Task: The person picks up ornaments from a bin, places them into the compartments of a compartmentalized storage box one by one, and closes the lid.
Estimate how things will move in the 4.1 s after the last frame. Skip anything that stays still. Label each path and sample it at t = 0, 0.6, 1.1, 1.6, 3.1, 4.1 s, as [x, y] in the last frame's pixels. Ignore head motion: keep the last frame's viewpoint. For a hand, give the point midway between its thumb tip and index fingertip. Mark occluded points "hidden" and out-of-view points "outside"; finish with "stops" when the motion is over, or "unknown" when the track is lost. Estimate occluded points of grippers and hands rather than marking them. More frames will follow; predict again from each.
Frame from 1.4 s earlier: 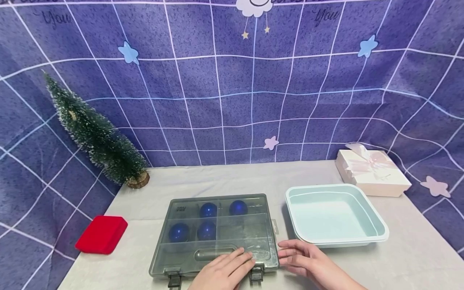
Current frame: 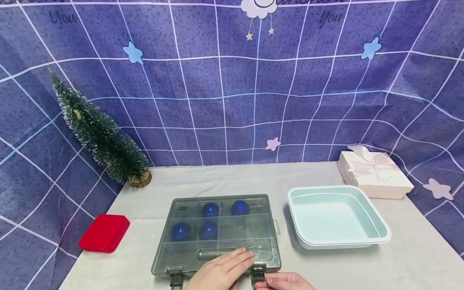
left hand: [243, 272] [245, 270] [244, 271] [245, 271] [163, 266] [161, 271]
right hand: [255, 280] [256, 279] [253, 268] [254, 267] [254, 259] outside

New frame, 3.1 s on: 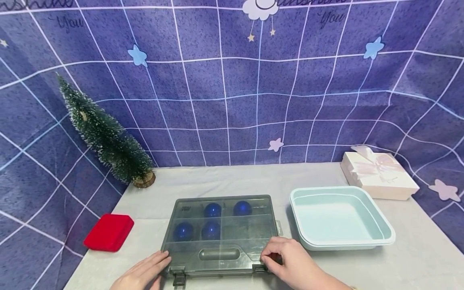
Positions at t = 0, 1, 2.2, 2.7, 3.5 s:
right hand: [256, 259] outside [180, 286] outside [174, 272]

